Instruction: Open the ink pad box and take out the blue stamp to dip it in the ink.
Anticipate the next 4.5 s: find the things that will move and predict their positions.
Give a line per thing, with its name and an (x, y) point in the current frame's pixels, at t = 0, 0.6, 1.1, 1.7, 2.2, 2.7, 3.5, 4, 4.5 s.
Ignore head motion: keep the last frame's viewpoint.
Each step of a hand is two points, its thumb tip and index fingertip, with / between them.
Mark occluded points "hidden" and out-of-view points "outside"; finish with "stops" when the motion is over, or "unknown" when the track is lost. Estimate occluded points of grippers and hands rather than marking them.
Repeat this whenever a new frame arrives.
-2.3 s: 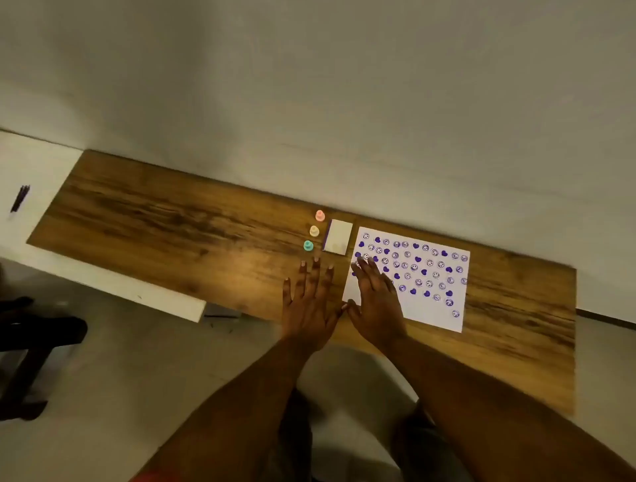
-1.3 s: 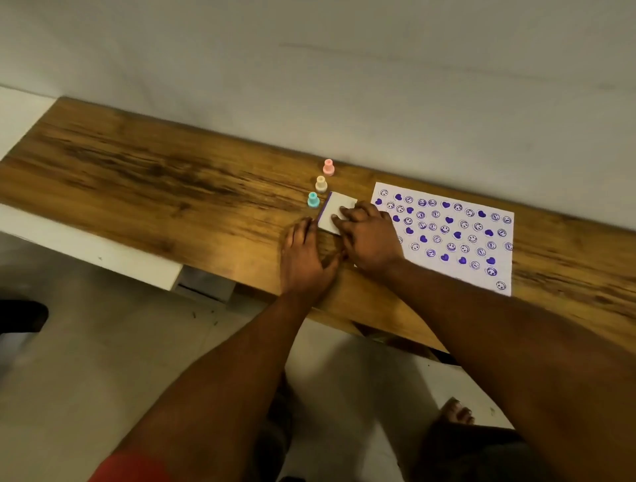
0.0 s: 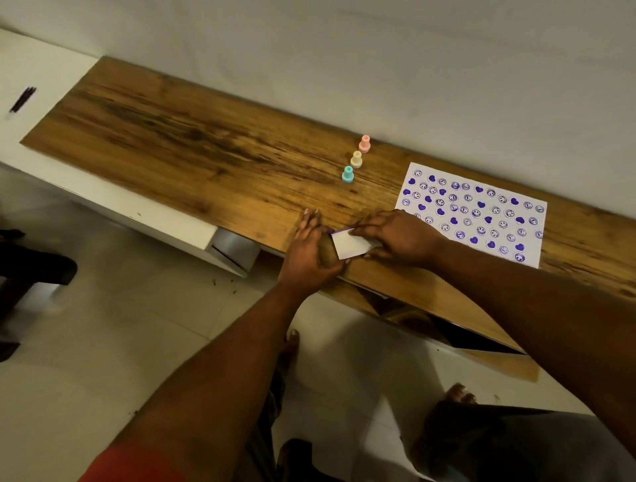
ink pad box with white lid: (353, 244) (354, 234) (353, 226) (347, 232) stops
blue stamp: (348, 174) (348, 174) (348, 174) (347, 174) (317, 187) (302, 210) (310, 213) (331, 203) (364, 227)
left hand: (345, 260)/(330, 230) (349, 257)/(322, 217) (349, 256)/(322, 218) (350, 249)/(318, 207) (310, 216)/(286, 196) (302, 215)/(295, 205) (312, 218)/(304, 206) (315, 218)/(303, 199) (358, 249)/(345, 221)
right hand: (364, 251)/(352, 227) (355, 208)/(356, 217) (348, 204)/(344, 194) (347, 170)/(352, 155) (313, 184)/(317, 181) (299, 207)/(305, 201) (303, 208)/(317, 204) (326, 201)/(340, 200) (357, 227)/(374, 225)

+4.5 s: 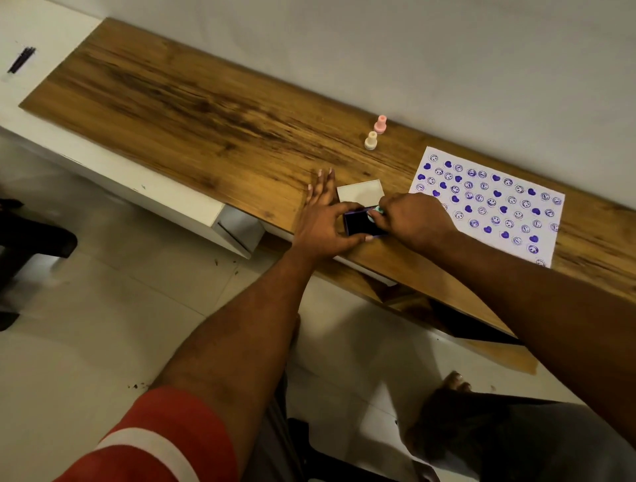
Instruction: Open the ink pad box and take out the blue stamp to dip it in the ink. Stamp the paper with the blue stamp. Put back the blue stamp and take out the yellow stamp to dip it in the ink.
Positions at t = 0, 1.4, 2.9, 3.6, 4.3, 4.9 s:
blue stamp: (376, 212) (426, 205) hidden (437, 169) (322, 185) (320, 191)
left hand: (370, 233)/(357, 204) (421, 254)/(413, 219) (435, 288)/(423, 242) (406, 220)/(396, 183) (321, 203)/(310, 189) (321, 206)/(309, 187)
right hand: (371, 210)/(387, 209) (429, 196)/(440, 216) (414, 214)/(424, 206) (439, 165)/(437, 174) (320, 186)/(321, 176) (315, 191)/(321, 182)

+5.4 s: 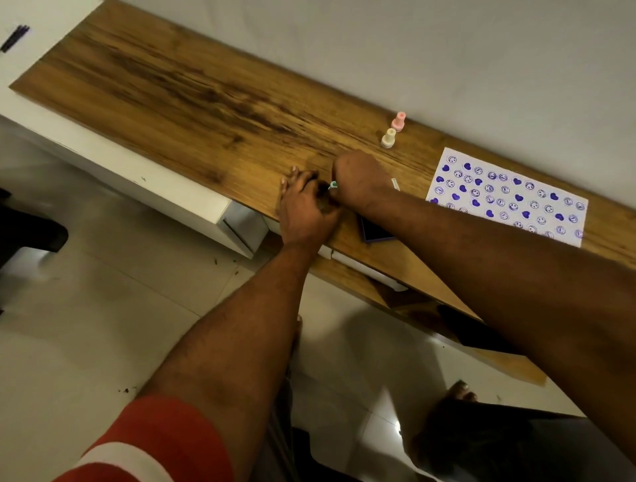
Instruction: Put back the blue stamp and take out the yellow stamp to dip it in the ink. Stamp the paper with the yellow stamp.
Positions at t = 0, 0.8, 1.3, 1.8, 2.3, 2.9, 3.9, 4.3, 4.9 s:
ink pad box with white lid: (375, 227) (375, 227) (375, 227) (375, 227) (375, 227) (375, 227) (378, 216) (383, 218) (391, 218)
pale yellow stamp: (389, 138) (381, 150) (353, 184) (350, 201) (348, 206) (375, 207) hidden hidden (466, 212)
round pale yellow stamp cap: hidden hidden (350, 191) (348, 207) (346, 215) (339, 218) hidden hidden (340, 219)
left hand: (337, 199)/(322, 183) (330, 192)/(316, 175) (348, 206)/(332, 185) (349, 211)/(338, 190) (347, 220)/(341, 202) (340, 222)/(328, 203) (386, 234)/(375, 205) (391, 236)/(377, 205) (439, 265)/(430, 210)
right hand: (327, 187)/(337, 177) (382, 149)/(391, 148) (352, 182)/(360, 177) (348, 191)/(359, 194) (343, 201)/(359, 211) (372, 203)/(385, 207) (386, 222)/(396, 215) (387, 220)/(397, 211) (471, 205)/(487, 229)

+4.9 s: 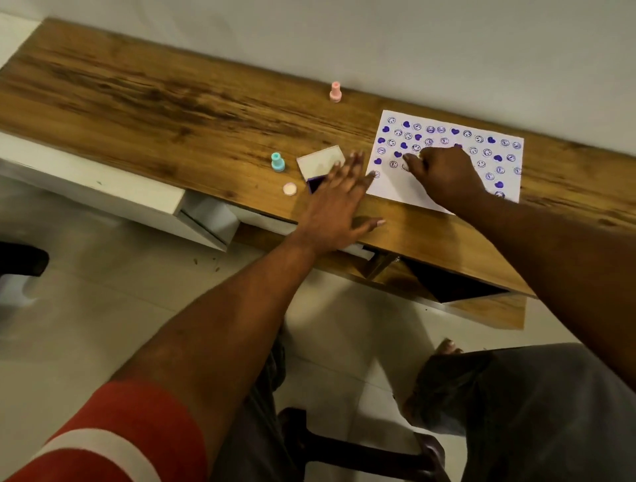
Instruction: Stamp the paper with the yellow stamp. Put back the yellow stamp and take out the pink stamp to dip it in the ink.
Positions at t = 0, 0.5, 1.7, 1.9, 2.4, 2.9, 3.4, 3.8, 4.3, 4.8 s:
pale yellow stamp: (406, 164) (390, 166) (388, 150) (406, 131) (312, 165) (284, 185) (284, 186) (280, 183) (274, 179) (274, 179)
left hand: (384, 216)/(370, 166) (404, 242)/(389, 195) (395, 232)/(384, 184) (360, 207)/(345, 170) (294, 197)/(274, 180) (292, 194)/(278, 186) (297, 193)/(283, 184) (297, 191)/(271, 171) (289, 189)/(274, 179) (281, 190)/(258, 171)
right hand: (406, 155)/(426, 176) (389, 159)/(408, 178) (391, 137)/(402, 160) (416, 117)/(401, 144) (313, 172)/(315, 157) (288, 186)/(286, 175) (289, 184)/(296, 174) (290, 179)/(297, 169) (285, 150)/(315, 156) (328, 89)/(352, 74)

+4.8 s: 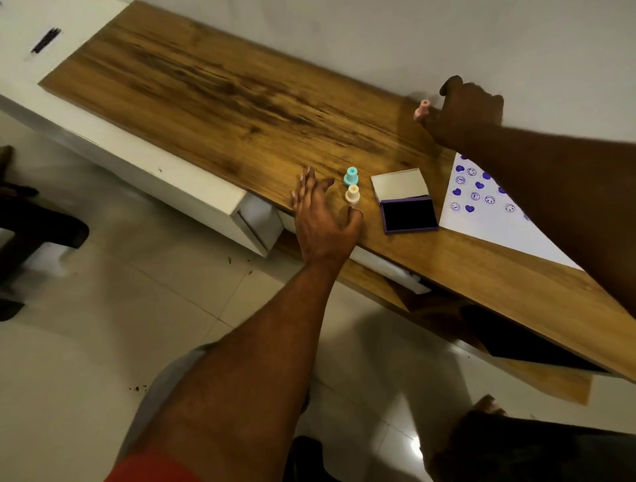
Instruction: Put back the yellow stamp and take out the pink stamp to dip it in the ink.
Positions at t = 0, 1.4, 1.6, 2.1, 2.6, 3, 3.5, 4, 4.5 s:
pink stamp: (421, 110) (358, 171) (378, 188) (372, 217) (397, 198) (423, 204) (430, 211) (409, 213) (442, 212)
round pink stamp cap: hidden (352, 175) (372, 195) (368, 223) (361, 226) stops
left hand: (353, 208)/(330, 183) (358, 183)/(346, 165) (376, 204)/(366, 181) (374, 227)/(363, 202) (365, 232)/(356, 211) (369, 235)/(351, 212) (409, 229)/(393, 189) stops
right hand: (422, 107)/(451, 95) (354, 177)/(359, 170) (369, 191)/(386, 194) (370, 213)/(386, 219) (395, 194)/(409, 204) (418, 199)/(434, 209) (433, 203)/(445, 201) (406, 200)/(423, 201) (408, 214)/(419, 205)

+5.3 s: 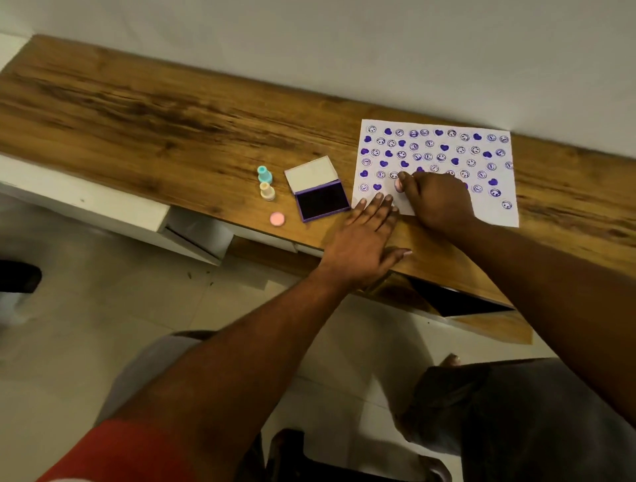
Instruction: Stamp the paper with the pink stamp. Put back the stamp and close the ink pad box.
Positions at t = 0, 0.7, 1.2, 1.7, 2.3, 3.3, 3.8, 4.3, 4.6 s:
pink stamp: (399, 183) hidden hidden (440, 151) (291, 197) (272, 211) (260, 205) stops
left hand: (407, 245)/(392, 205) (405, 245)/(388, 207) (408, 246)/(390, 205) (404, 247)/(390, 202) (271, 226)/(249, 210) (272, 223)/(268, 214) (274, 214)/(231, 198) (318, 211)/(225, 195) (319, 213)/(231, 193)
right hand: (403, 172)/(413, 192) (385, 178)/(403, 179) (387, 182)/(397, 176) (439, 143)/(435, 160) (287, 199)/(288, 187) (272, 205)/(280, 201) (281, 162)/(315, 135) (278, 174)/(311, 153) (289, 169)/(320, 158)

